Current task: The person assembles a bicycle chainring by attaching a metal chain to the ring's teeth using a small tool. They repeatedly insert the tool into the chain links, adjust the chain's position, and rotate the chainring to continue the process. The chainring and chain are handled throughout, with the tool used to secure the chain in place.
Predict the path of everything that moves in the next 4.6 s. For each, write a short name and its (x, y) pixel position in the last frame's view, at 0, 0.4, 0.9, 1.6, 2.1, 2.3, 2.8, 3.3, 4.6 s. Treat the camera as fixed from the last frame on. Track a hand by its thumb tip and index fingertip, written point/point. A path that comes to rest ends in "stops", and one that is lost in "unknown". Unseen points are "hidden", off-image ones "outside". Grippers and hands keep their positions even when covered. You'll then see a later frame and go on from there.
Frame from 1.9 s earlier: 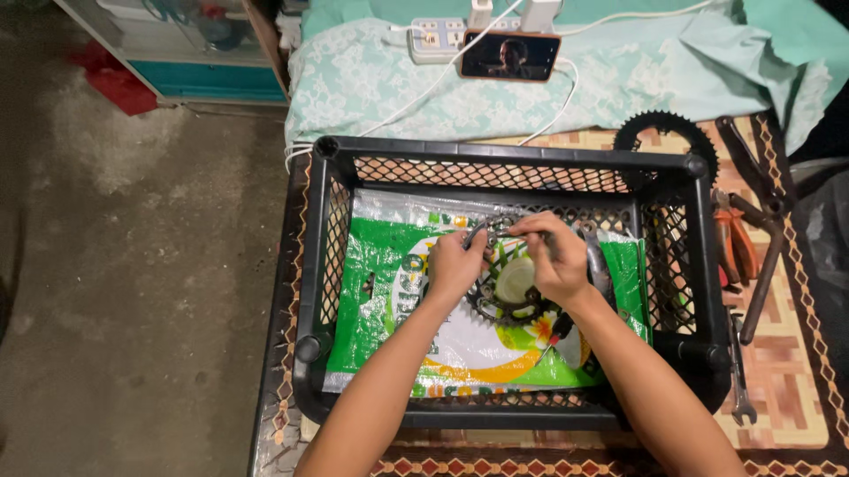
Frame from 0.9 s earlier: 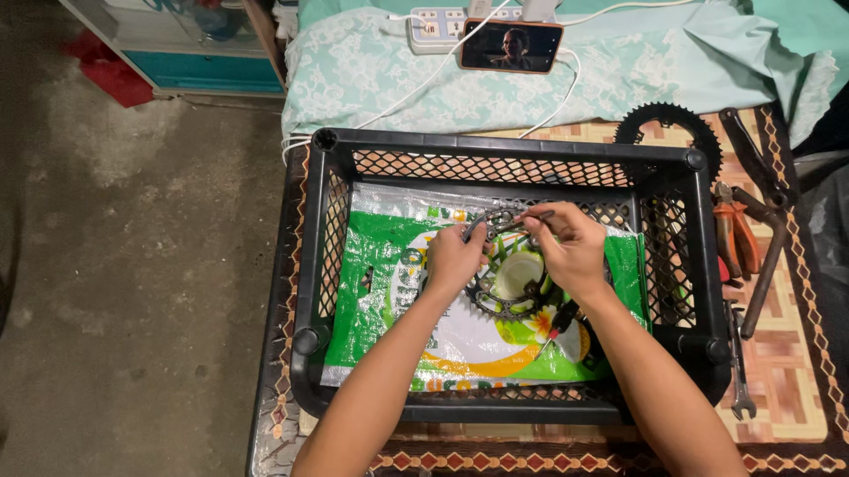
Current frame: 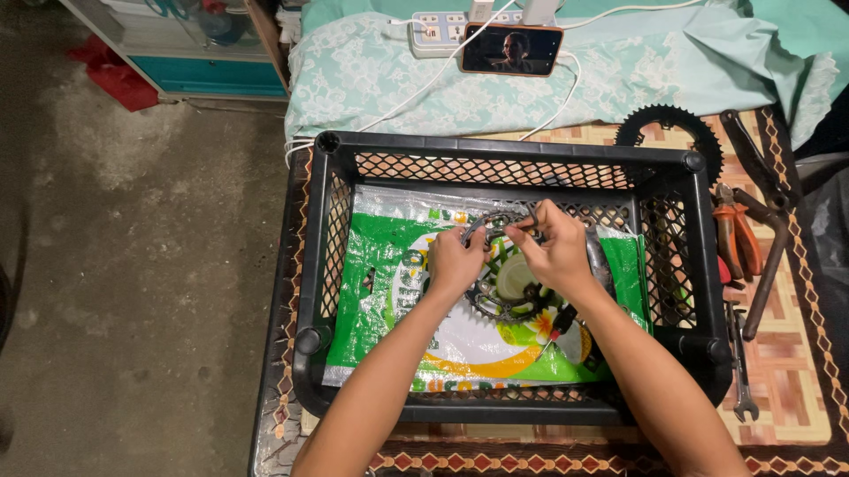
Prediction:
left hand: (483, 229)/(481, 246) (485, 229)/(485, 245) (486, 227)/(486, 244) (487, 229)/(484, 246) (490, 231)/(484, 249) (490, 230)/(485, 246) (487, 229)/(486, 242) (498, 240)/(483, 253) (491, 232)/(481, 249)
right hand: (507, 227)/(538, 231) (542, 212)/(537, 199) (514, 242)/(505, 231) (522, 240)/(498, 234) (518, 248)/(504, 239) (515, 247)/(507, 241) (543, 233)/(545, 227) (551, 237)/(556, 230) (550, 242)/(559, 223)

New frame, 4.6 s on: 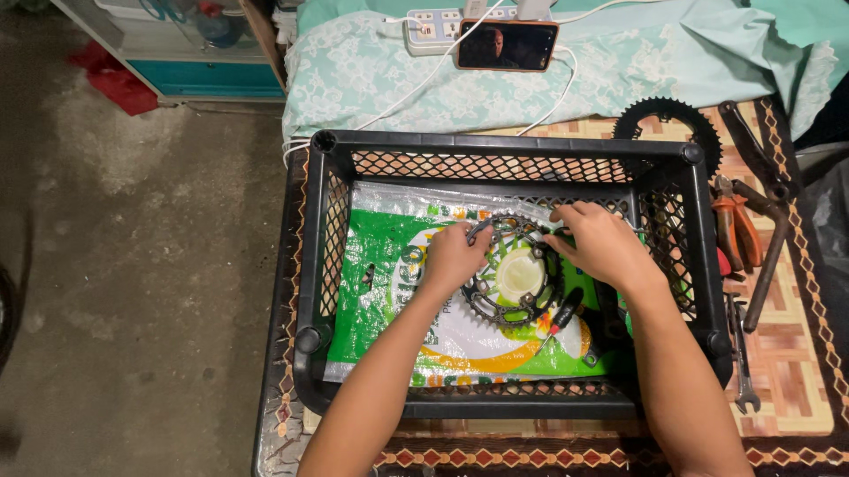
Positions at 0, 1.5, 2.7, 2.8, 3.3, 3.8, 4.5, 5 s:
small metal chainring: (511, 270) (426, 247) (416, 249) stops
bicycle crank arm: (608, 305) (608, 305) (608, 305) (602, 298) (614, 302) (610, 271) (652, 250) (535, 276)
black and red screwdriver: (564, 314) (564, 314) (564, 314) (564, 314) (564, 314) (550, 303) (526, 285) (490, 227)
left hand: (489, 230)/(479, 247) (385, 212)/(368, 216) (364, 189)/(361, 185) (398, 206)/(379, 214) (457, 254)/(446, 242) (559, 283)/(534, 286) (520, 306)/(504, 304) (495, 255)/(478, 249)
right hand: (548, 239)/(557, 220) (563, 230)/(565, 223) (591, 236)/(616, 222) (597, 249)/(627, 237) (592, 263)/(621, 253) (602, 228)/(611, 223) (661, 205)/(662, 213) (543, 233)/(543, 250)

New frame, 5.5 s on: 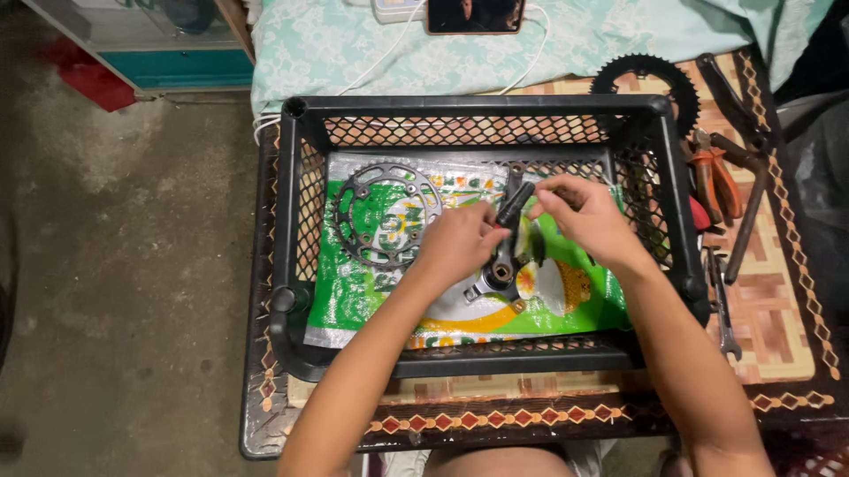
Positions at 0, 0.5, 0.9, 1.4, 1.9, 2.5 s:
bicycle crank arm: (505, 241) (509, 214) (510, 207) (509, 209) (502, 227) (511, 231)
black and red screwdriver: (512, 209) (766, 218) (706, 251) hidden hidden hidden
left hand: (505, 233)/(491, 227) (563, 229)/(558, 213) (548, 231)/(540, 221) (544, 234)/(539, 221) (459, 182)/(433, 188) (398, 198)/(391, 157)
right hand: (538, 201)/(534, 198) (787, 235)/(809, 242) (721, 265)/(740, 265) (697, 260)/(707, 239) (606, 233)/(598, 206) (541, 240)/(496, 214)

